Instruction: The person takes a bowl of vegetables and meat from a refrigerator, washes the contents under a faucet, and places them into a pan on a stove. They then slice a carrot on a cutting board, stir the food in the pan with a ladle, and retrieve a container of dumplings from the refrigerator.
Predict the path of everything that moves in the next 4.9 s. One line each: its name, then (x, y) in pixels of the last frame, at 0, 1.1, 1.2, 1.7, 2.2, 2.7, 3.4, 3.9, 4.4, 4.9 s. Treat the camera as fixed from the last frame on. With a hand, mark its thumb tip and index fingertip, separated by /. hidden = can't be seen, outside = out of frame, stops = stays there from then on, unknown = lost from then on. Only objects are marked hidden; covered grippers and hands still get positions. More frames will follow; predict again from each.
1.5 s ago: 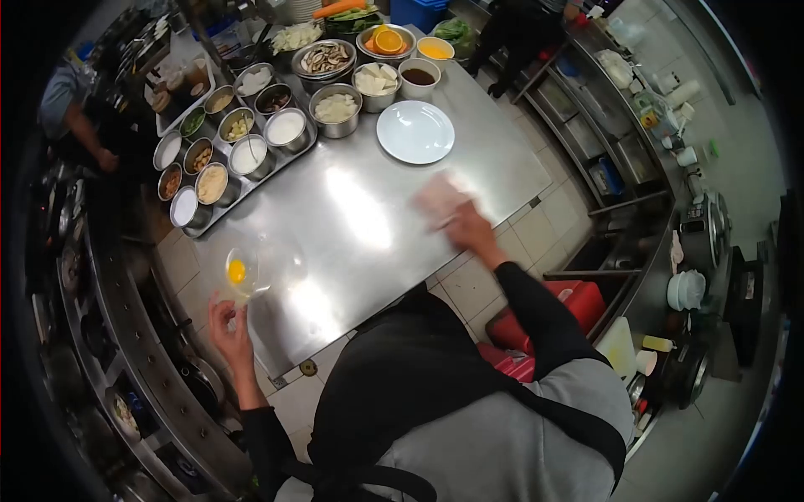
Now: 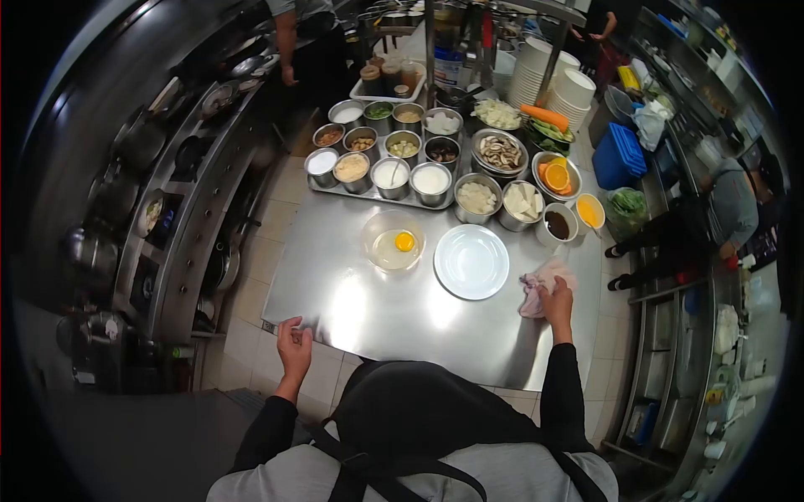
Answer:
steel bowl with orange and carrot pieces: (555, 174) (555, 174) (555, 174) (555, 174) (555, 174) (555, 176) (575, 165) (555, 177) stops
left hand: (308, 333)/(302, 324) (297, 343)/(296, 336) (295, 336)/(295, 330) (295, 326)/(295, 323) (288, 349)/(285, 343) (312, 395)/(308, 392) (317, 393)/(307, 384) (317, 391)/(308, 382) (322, 400)/(316, 395) (334, 420)/(329, 419)
right hand: (539, 292)/(555, 282) (513, 426)/(510, 430) (488, 439)/(486, 442) (455, 445)/(454, 446) (521, 269)/(527, 268) (576, 187)/(584, 190) (594, 179)/(596, 183) (585, 166)/(590, 171) (453, 261)/(443, 248) (357, 358)/(343, 342)

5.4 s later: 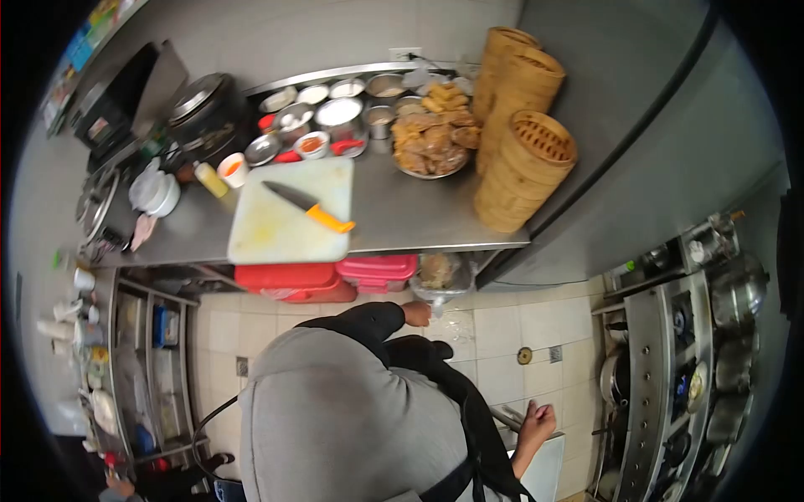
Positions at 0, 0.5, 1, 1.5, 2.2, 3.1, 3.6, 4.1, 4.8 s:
small pale pink cloth: (143, 230) (143, 230) (143, 230) (143, 230) (143, 230) (204, 247) (382, 210) (372, 169) (280, 256)
left hand: (423, 326)/(422, 321) (360, 318)/(358, 312) (359, 289)/(365, 289) (353, 322)/(361, 316) (151, 240)/(150, 247) (205, 243)/(215, 239) (245, 232)/(254, 210) (252, 263)/(256, 255) (291, 249)/(306, 240)
right hand: (530, 407)/(535, 416) (467, 386)/(478, 371) (421, 345)/(433, 338) (476, 462)/(474, 465) (376, 360)/(380, 357) (225, 276)/(237, 276) (388, 221)/(400, 209) (366, 187)/(366, 174) (288, 271)/(301, 247)

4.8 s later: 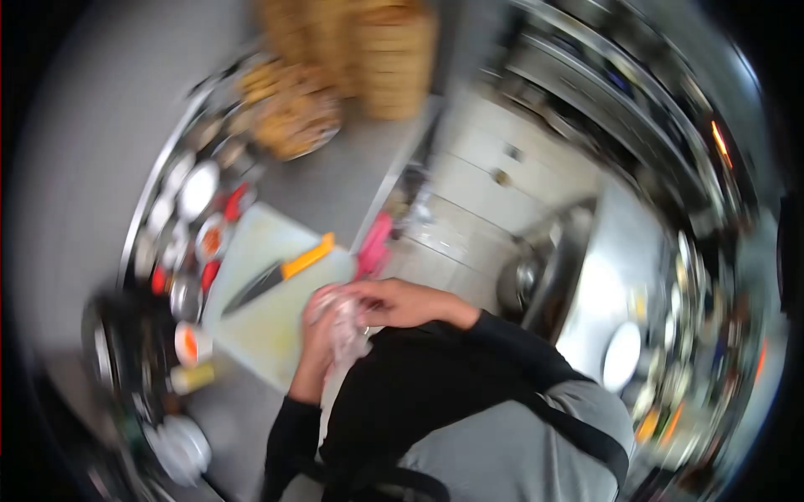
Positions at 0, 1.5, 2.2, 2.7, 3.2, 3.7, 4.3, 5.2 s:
large peeled carrot: (672, 423) hidden hidden outside outside outside (329, 498) outside

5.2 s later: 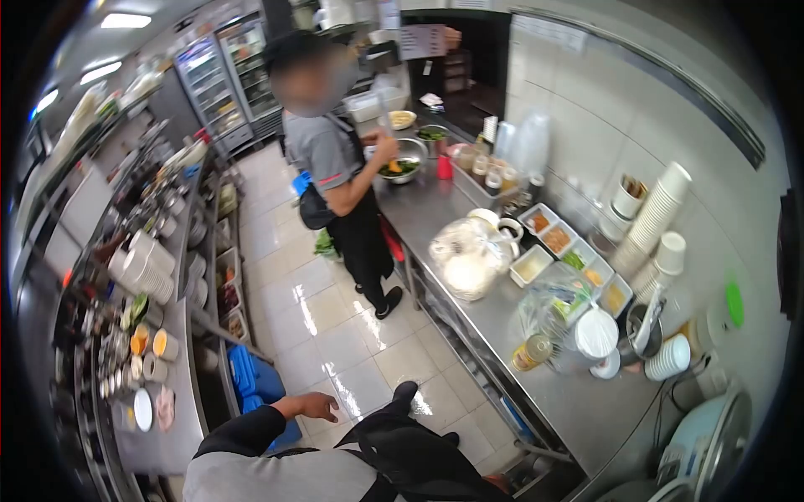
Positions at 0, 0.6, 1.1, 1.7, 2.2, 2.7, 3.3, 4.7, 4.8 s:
large peeled carrot: (437, 460) (441, 443) (323, 413) (283, 426) (304, 428) (283, 448) (267, 462) (306, 479) (305, 481)
left hand: (336, 425)/(335, 411) outside (197, 455)/(198, 455) outside (276, 469)/(270, 453) (296, 463)/(285, 440) (272, 464)/(273, 456) (317, 479)/(304, 476) (316, 481)/(303, 476)
right hand: (477, 481)/(480, 480) (435, 443)/(445, 437) (323, 419)/(323, 398) (290, 433)/(270, 414) (305, 434)/(300, 411) (284, 447)/(281, 427) (260, 384)/(272, 386) (378, 424)/(380, 414) (383, 429)/(385, 420)

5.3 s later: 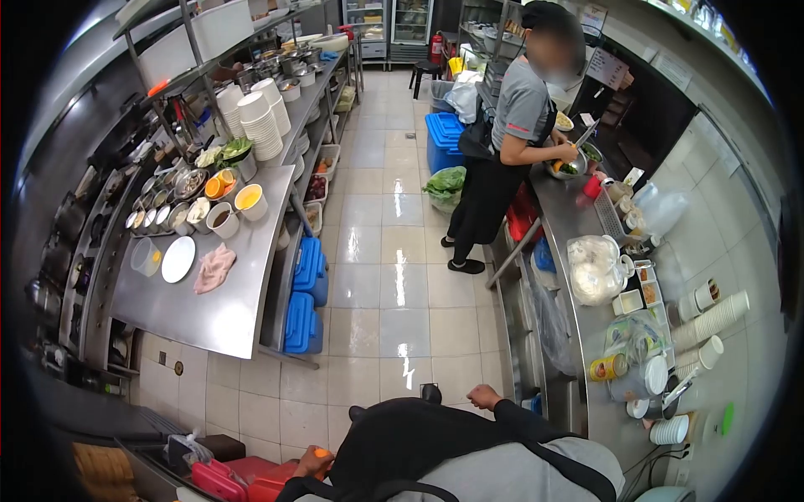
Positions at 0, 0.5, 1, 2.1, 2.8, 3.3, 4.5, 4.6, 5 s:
large peeled carrot: (322, 454) (300, 443) (293, 455) (301, 443) stops
left hand: (333, 456)/(320, 450) (308, 435)/(305, 437) (301, 454)/(296, 453) (308, 433)/(306, 438) (312, 444)/(302, 443) (313, 444)/(302, 443) (315, 444)/(306, 441) (316, 444)/(308, 442) (313, 442)/(314, 449)
right hand: (466, 397)/(470, 400) (421, 382)/(422, 384) (429, 382)/(433, 385) (427, 369)/(431, 371) (423, 370)/(427, 373) stops

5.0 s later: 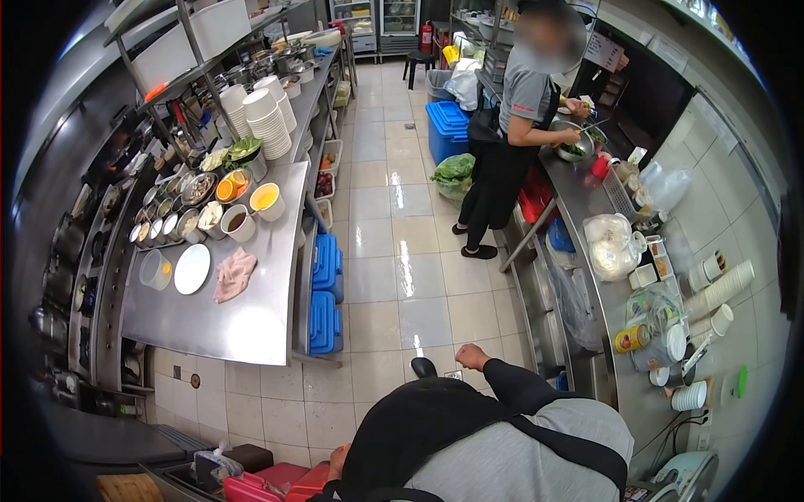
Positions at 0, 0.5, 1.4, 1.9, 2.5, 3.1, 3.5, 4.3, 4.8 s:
large peeled carrot: (344, 448) (344, 447) (343, 448) (338, 452) (332, 458) (329, 471) outside outside outside
left hand: (352, 443)/(353, 450) (352, 443)/(349, 442) (353, 441)/(347, 445) (353, 441)/(348, 442) (339, 453)/(334, 452) (333, 460)/(314, 465) (320, 501)/outside outside outside
right hand: (456, 356)/(459, 359) (455, 358)/(458, 359) (455, 358)/(460, 362) (454, 357)/(458, 361) (435, 361)/(440, 365) (293, 380)/(293, 379) (232, 448)/(232, 447) outside outside

